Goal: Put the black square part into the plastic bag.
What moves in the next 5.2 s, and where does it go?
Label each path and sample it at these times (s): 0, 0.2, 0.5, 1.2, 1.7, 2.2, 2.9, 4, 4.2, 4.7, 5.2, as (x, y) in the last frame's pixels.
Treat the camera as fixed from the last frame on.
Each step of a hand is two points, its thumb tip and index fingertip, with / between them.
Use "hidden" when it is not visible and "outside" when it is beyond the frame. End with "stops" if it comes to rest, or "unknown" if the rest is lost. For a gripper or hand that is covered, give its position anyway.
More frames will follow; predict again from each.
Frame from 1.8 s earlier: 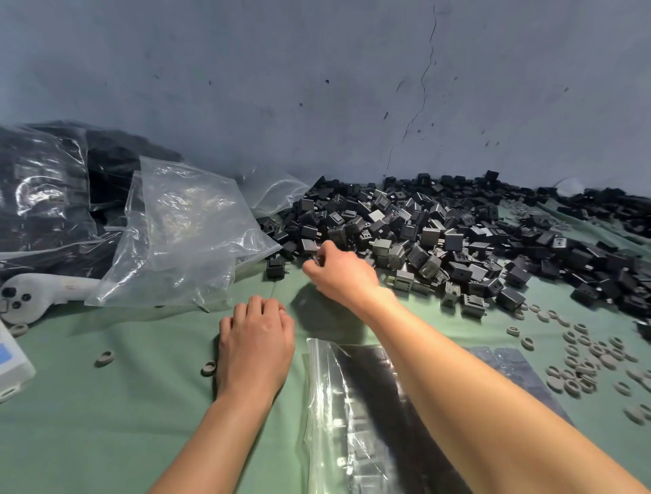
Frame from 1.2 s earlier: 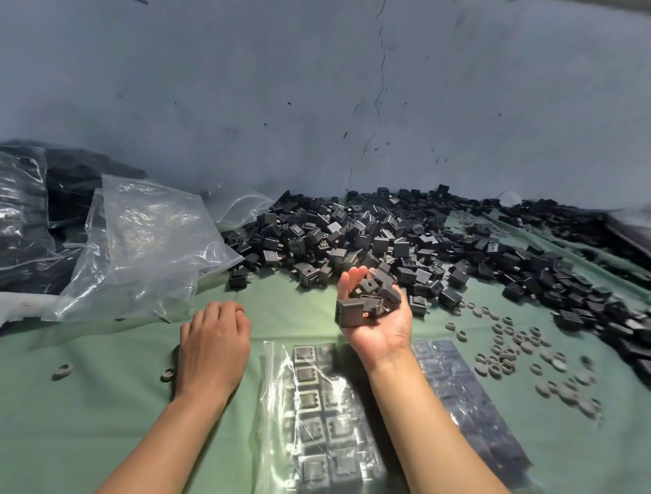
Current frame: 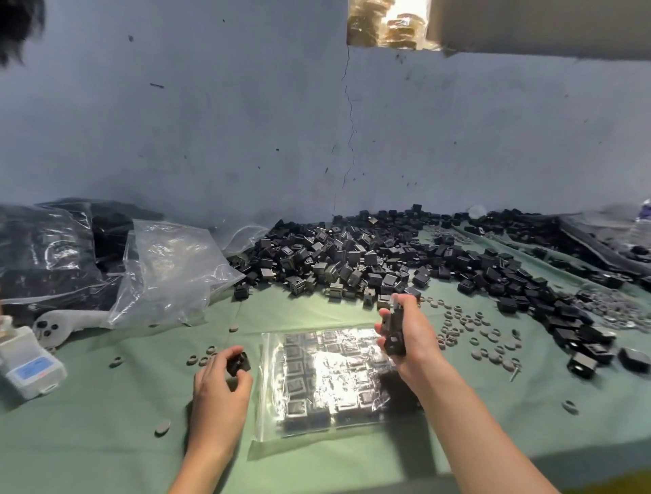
handful of black square parts: (394, 328) (375, 307) (344, 335) (342, 337) (342, 337) (373, 324) (392, 320) (373, 339) (375, 336) (374, 340) (378, 337)
black square part: (238, 364) (243, 369) (249, 371) hidden hidden hidden hidden hidden hidden hidden hidden
left hand: (242, 372)/(243, 347) (237, 382)/(253, 360) (249, 378)/(260, 361) (276, 366)/(272, 331) (287, 343)/(284, 327) (286, 341)/(291, 333) (261, 353)/(268, 339) (249, 354)/(254, 356) (270, 351)/(283, 358) (273, 341)/(277, 348) (282, 360)/(287, 352)
right hand: (393, 297)/(385, 306) (360, 304)/(360, 308) (336, 341)/(345, 318) (335, 340)/(346, 328) (333, 341)/(345, 326) (361, 321)/(368, 314) (379, 312)/(376, 322) (359, 328)/(364, 325) (362, 326)/(366, 332) (363, 328)/(369, 336) (367, 326)/(370, 335)

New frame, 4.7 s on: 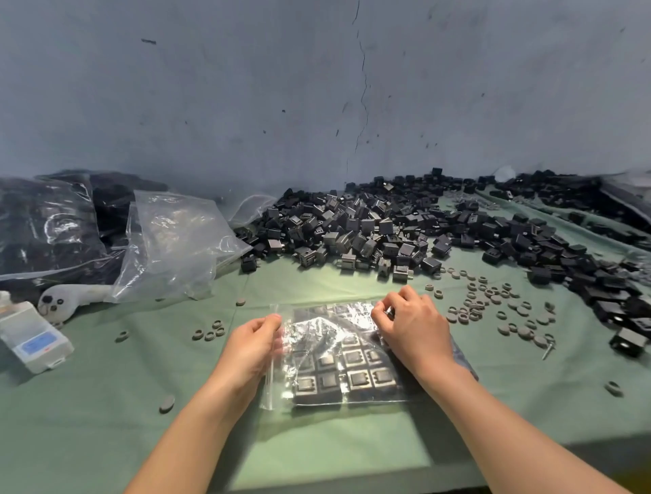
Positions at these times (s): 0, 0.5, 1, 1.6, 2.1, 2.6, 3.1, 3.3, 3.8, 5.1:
handful of black square parts: (390, 314) (394, 310) (367, 325) (356, 319) (361, 292) (363, 294) (403, 305) (417, 310) (407, 311) (407, 312)
black square part: hidden hidden hidden hidden hidden (359, 310) (229, 310) (245, 331) (282, 336) hidden
left hand: (279, 315)/(284, 322) (289, 335)/(295, 327) (303, 349)/(300, 336) (311, 314)/(315, 318) (285, 315)/(291, 318) (364, 312)/(364, 298) (219, 302)/(231, 297) (236, 327)/(246, 327) (295, 343)/(274, 301) (296, 330)/(294, 302)
right hand: (378, 302)/(384, 309) (381, 299)/(385, 308) (348, 333)/(330, 304) (339, 325)/(337, 296) (331, 287)/(337, 279) (363, 262)/(345, 268) (437, 266)/(414, 278) (405, 292)/(402, 304) (398, 300)/(400, 309) (400, 302)/(400, 309)

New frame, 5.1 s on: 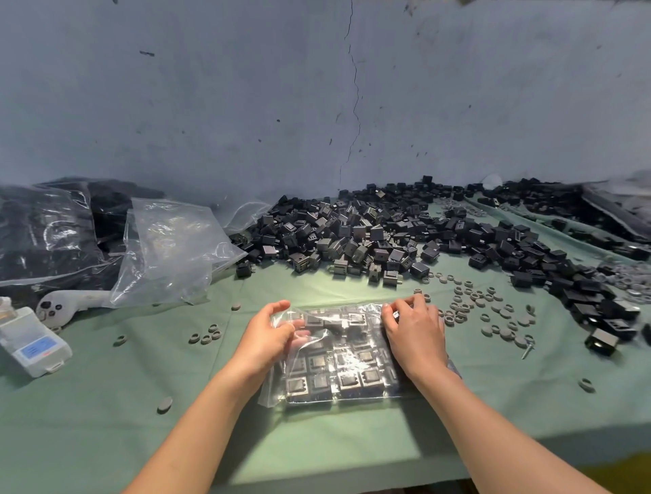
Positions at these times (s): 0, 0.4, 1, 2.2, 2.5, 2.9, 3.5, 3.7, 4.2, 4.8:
clear zip bag of black parts: (348, 354) (349, 354) (348, 353) (372, 355) (349, 354) stops
handful of black square parts: (396, 316) (396, 314) hidden hidden (427, 319) (423, 330) stops
black square part: hidden hidden hidden (309, 319) (248, 343) (276, 335) hidden hidden hidden hidden
left hand: (290, 334)/(288, 307) (297, 341)/(305, 311) (248, 329)/(254, 315) (315, 324)/(326, 320) (256, 351)/(250, 329) (288, 343)/(283, 318) (295, 327)/(292, 343) (295, 327)/(298, 332) (280, 320)/(291, 324) (273, 311)/(285, 324)
right hand: (388, 306)/(390, 313) (390, 305)/(390, 310) (401, 292)/(396, 313) (313, 296)/(307, 303) (417, 327)/(421, 295) (417, 339)/(420, 311) stops

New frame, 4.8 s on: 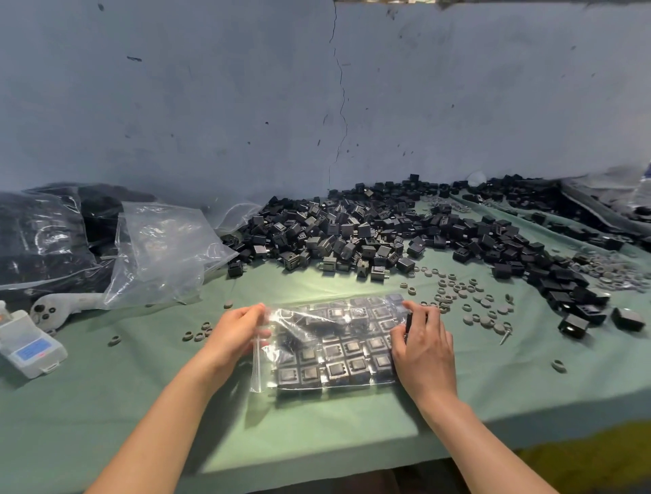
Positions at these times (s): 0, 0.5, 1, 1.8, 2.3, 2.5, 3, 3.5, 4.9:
handful of black square parts: (408, 323) (408, 322) (408, 322) (410, 321) (391, 320) (384, 319) (365, 317) hidden hidden
black square part: hidden hidden hidden hidden hidden hidden hidden (265, 326) (216, 327)
left hand: (263, 306)/(275, 319) (276, 302)/(293, 320) (264, 306)/(265, 313) (287, 331)/(280, 307) (283, 335)/(284, 311) (280, 335)/(283, 310) (262, 305)/(269, 304) (216, 322)/(247, 328) (227, 325)/(213, 312)
right hand: (402, 329)/(405, 307) (402, 329)/(405, 307) (402, 328)/(405, 307) (398, 326)/(397, 323) (373, 314)/(383, 314) (349, 327)/(356, 324) (354, 317)/(351, 297) (249, 336)/(258, 307) (407, 312)/(407, 294)

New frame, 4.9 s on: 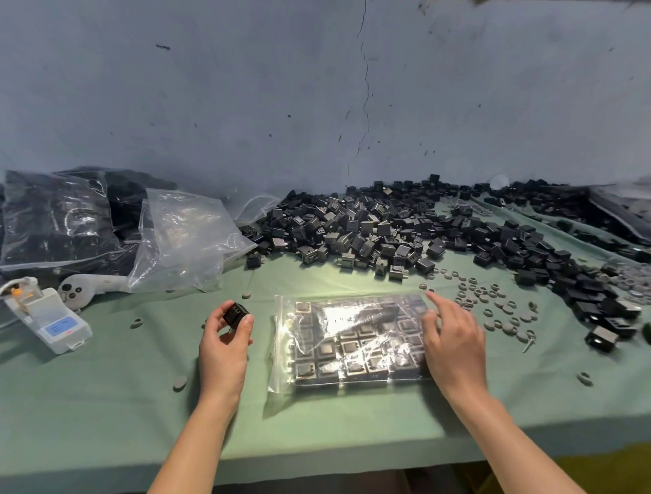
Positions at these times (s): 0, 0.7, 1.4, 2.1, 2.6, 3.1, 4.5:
black square part: (236, 316) (276, 322) (306, 320) hidden hidden hidden hidden
left hand: (247, 315)/(233, 301) (286, 329)/(280, 313) (301, 310)/(303, 309) (288, 316)/(293, 309) (289, 315)/(296, 307) (289, 323)/(296, 311) (295, 314)/(299, 310)
right hand: (429, 313)/(428, 295) (438, 318)/(436, 310) (440, 319)/(439, 309) (439, 319)/(438, 309) (438, 320)/(436, 310) (437, 320)/(435, 306) (373, 314)/(362, 289)

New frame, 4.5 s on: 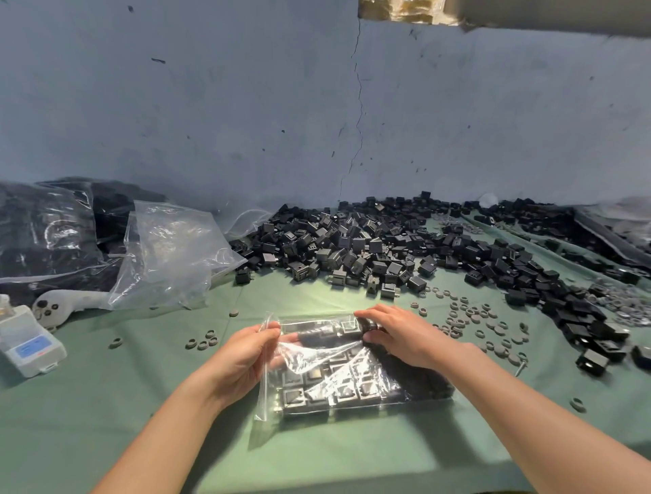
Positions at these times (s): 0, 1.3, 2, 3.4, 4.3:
handful of black square parts: hidden hidden (295, 260) (220, 290) (213, 277)
left hand: (284, 336)/(288, 332) (229, 316)/(229, 328) (234, 338)/(232, 343) (235, 313)/(234, 327) (240, 346)/(230, 350)
right hand: (364, 336)/(353, 309) (295, 288)/(302, 263) (283, 268)/(293, 245) (215, 297)/(225, 282) (207, 281)/(212, 277)

